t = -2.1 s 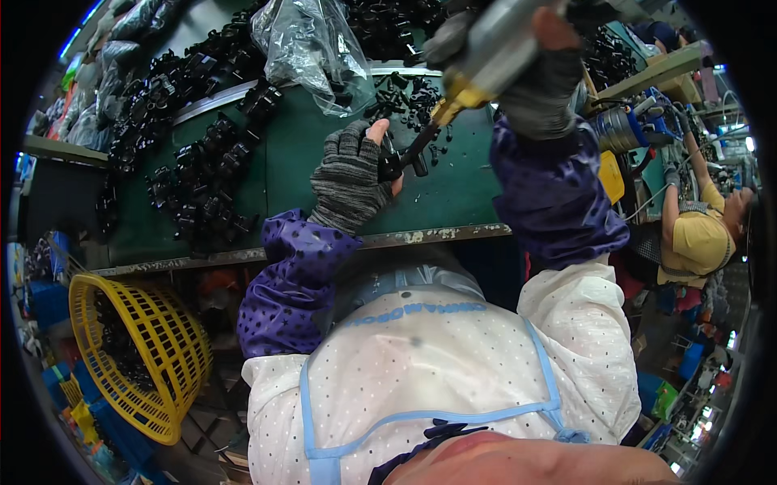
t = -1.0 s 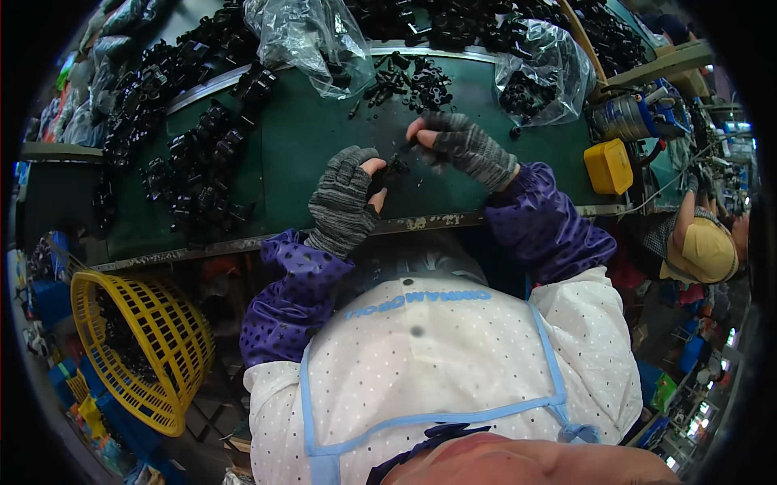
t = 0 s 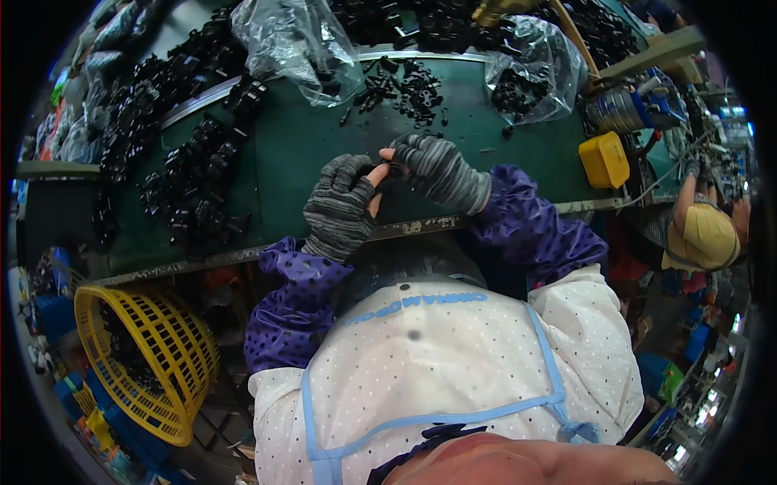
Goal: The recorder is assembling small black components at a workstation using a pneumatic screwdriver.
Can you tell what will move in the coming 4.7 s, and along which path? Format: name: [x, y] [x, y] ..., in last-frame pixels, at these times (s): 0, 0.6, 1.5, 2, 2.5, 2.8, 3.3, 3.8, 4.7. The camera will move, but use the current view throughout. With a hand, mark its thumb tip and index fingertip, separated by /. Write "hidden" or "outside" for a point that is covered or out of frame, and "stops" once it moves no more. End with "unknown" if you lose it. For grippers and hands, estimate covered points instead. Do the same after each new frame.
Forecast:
black plastic assembly with T-shaped tube: [388, 173] [363, 173] [369, 192] [369, 185] [483, 11] outside hidden hidden hidden
black plastic assembly with T-shaped tube: hidden hidden hidden hidden hidden hidden [315, 152] [356, 200] [361, 177]
left hand: [373, 195]/[387, 167] [365, 188]/[356, 152] [360, 187]/[370, 167] [366, 178]/[372, 157] [331, 212]/[334, 181] [270, 166]/[250, 138] [302, 158]/[290, 131] [348, 218]/[352, 159] [362, 189]/[345, 141]
right hand: [398, 163]/[385, 152] [474, 133]/[479, 119] [372, 162]/[369, 152] [400, 155]/[401, 128] [472, 18]/[464, 18] outside [360, 124]/[352, 118] [374, 175]/[371, 163] [372, 177]/[370, 158]

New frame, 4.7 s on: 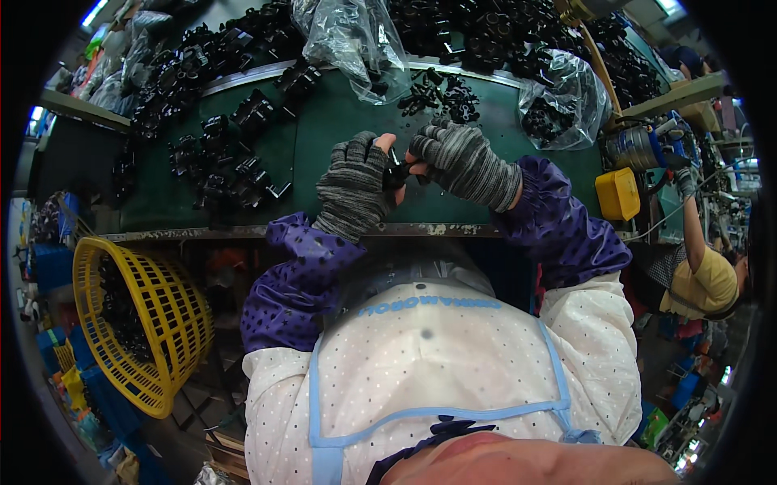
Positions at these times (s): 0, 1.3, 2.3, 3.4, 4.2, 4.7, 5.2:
silver pneumatic screwdriver with brass nose: [595, 5] [517, 56] hidden [585, 16] stops
black plastic assembly with T-shaped tube: [396, 173] [423, 166] [415, 181] [415, 179] [401, 170] [407, 189] [406, 190]
left hand: [394, 186]/[387, 136] [419, 179]/[418, 125] [395, 196]/[414, 170] [396, 194]/[414, 167] [392, 189]/[393, 146] [394, 184]/[404, 166] [397, 185]/[403, 164]
right hand: [410, 172]/[410, 155] [539, 47]/[486, 11] [427, 154]/[423, 162] [422, 172]/[414, 160] [508, 115]/[501, 100] [412, 157]/[412, 141] [409, 159]/[408, 146]

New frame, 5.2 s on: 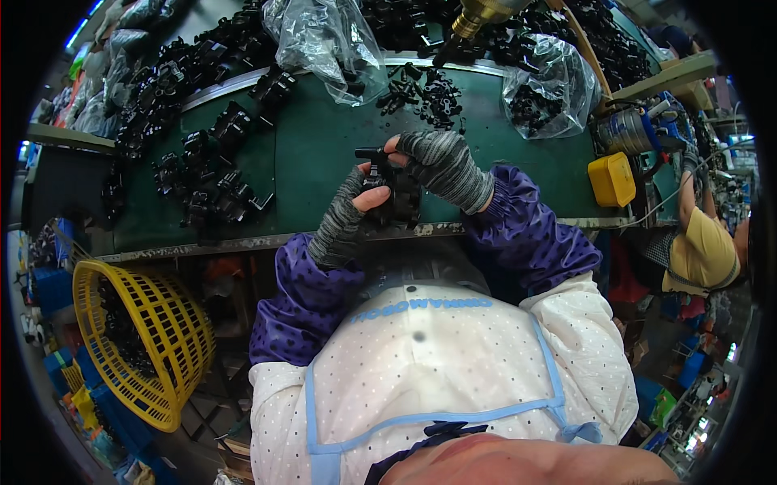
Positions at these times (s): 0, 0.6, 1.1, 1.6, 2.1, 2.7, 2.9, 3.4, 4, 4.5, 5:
silver pneumatic screwdriver with brass nose: [488, 6] [488, 6] [488, 6] [488, 6] [488, 6] [488, 6] [488, 6] [464, 32] [473, 39] [464, 15] [464, 15]
black plastic assembly with T-shaped tube: [391, 192] [394, 172] [518, 42] hidden hidden hidden hidden hidden hidden hidden hidden
black plastic assembly with T-shaped tube: [239, 194] [239, 194] [242, 198] [345, 166] [378, 179] [379, 180] [391, 167] [389, 163] [404, 156] [389, 179] [402, 180]
left hand: [381, 188]/[388, 165] [373, 168]/[389, 148] [258, 186]/[245, 174] [344, 196]/[328, 183] [365, 197]/[369, 146] [384, 188]/[376, 139] [391, 185]/[378, 133] [392, 170]/[380, 120] [406, 166]/[393, 111] [378, 199]/[386, 157] [380, 195]/[391, 167]
right hand: [392, 160]/[390, 147] [399, 163]/[394, 149] [510, 23]/[505, 24] [409, 104]/[406, 97] [414, 135]/[402, 118] [385, 181]/[397, 165] [437, 137]/[450, 102] [489, 32]/outside [508, 30]/outside [458, 128]/[459, 109] [413, 151]/[405, 156]

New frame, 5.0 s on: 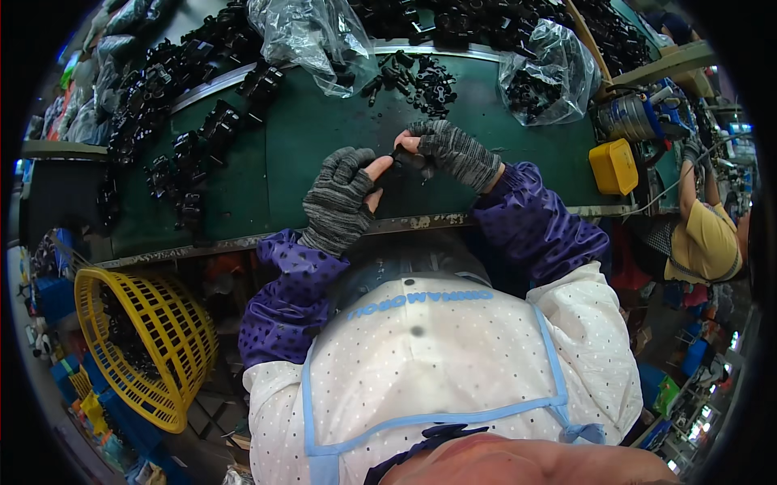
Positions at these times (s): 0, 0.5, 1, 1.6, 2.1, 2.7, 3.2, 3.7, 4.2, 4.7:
black plastic assembly with T-shaped tube: [395, 173] [393, 169] [386, 173] [382, 170] [387, 162] [400, 198] [385, 191] [380, 188] [375, 161] hidden
left hand: [373, 189]/[382, 160] [375, 188]/[389, 161] [370, 191]/[386, 162] [369, 192]/[383, 163] [367, 182]/[381, 138] [386, 204]/[385, 150] [369, 191]/[375, 146] [374, 187]/[380, 144] [374, 164]/[370, 120] [316, 98]/[304, 67]
right hand: [404, 142]/[397, 148] [386, 151]/[382, 149] [431, 158]/[414, 130] [486, 129]/[492, 109] [530, 135]/[526, 122] [465, 152]/[460, 141] [401, 160]/[398, 138] [378, 159]/[378, 145] [393, 159]/[390, 133] outside

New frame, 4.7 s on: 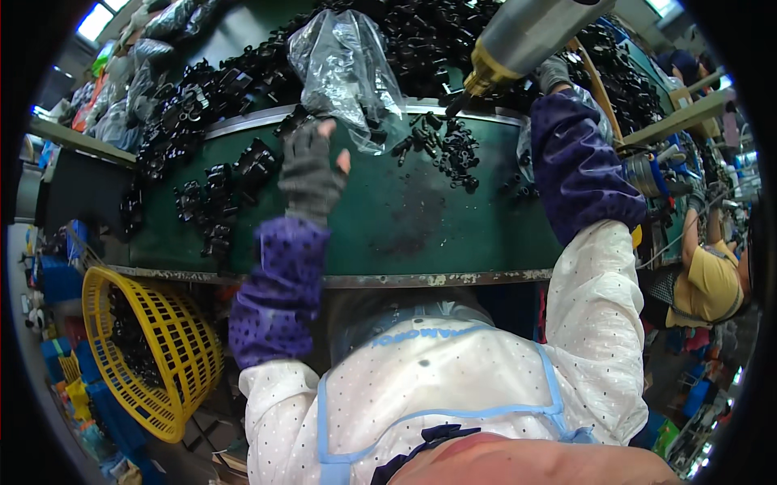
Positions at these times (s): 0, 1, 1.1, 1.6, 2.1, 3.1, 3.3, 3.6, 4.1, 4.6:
silver pneumatic screwdriver with brass nose: [528, 30] [528, 30] [528, 30] [528, 30] [522, 43] [502, 81] [493, 77] [495, 74] [497, 77] [494, 51]
black plastic assembly with T-shaped tube: [297, 124] [371, 227] [375, 226] [384, 228] [413, 210] [417, 199] [417, 198] [421, 191] [429, 192] [399, 226]
left hand: [342, 155]/[331, 125] [366, 255]/[361, 198] [371, 251]/[361, 201] [387, 241]/[375, 197] [405, 221]/[397, 176] [411, 208]/[404, 153] [412, 208]/[404, 151] [418, 203]/[410, 145] [425, 205]/[419, 146] [389, 250]/[394, 205]
right hand: [517, 46]/[512, 50] [403, 160]/[395, 154] [408, 175]/[399, 165] [397, 224]/[393, 211] outside [523, 111]/[465, 58] [491, 99]/[460, 40] [514, 87]/[474, 31] [519, 91]/[468, 39] [448, 153]/[449, 130]

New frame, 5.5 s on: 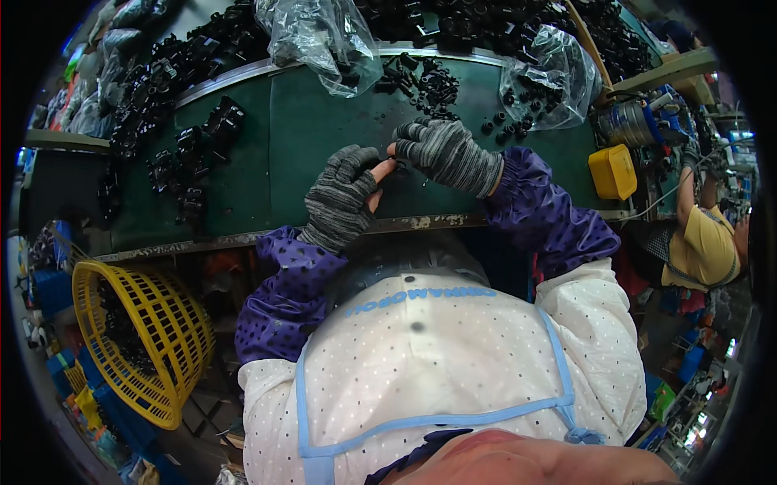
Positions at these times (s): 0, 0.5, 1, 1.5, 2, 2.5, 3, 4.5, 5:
black plastic assembly with T-shaped tube: [392, 173] [394, 168] [389, 168] [370, 156] [382, 168] [380, 163] [446, 13] hidden hidden
black plastic assembly with T-shaped tube: [225, 120] [225, 120] [225, 120] [225, 120] [225, 120] [225, 120] [225, 120] [377, 164] [380, 171]
left hand: [372, 190]/[389, 161] [373, 189]/[393, 162] [372, 191]/[387, 159] [371, 174]/[365, 144] [365, 161]/[378, 144] [369, 163]/[370, 142] [312, 143]/[301, 118] [373, 182]/[369, 131] [382, 182]/[375, 130]
right hand: [409, 156]/[395, 145] [396, 153]/[389, 149] [433, 136]/[434, 112] [420, 140]/[414, 125] [391, 139]/[390, 123] [391, 133]/[390, 107] [457, 12]/[454, 19] [396, 156]/[390, 142] [393, 172]/[387, 153]

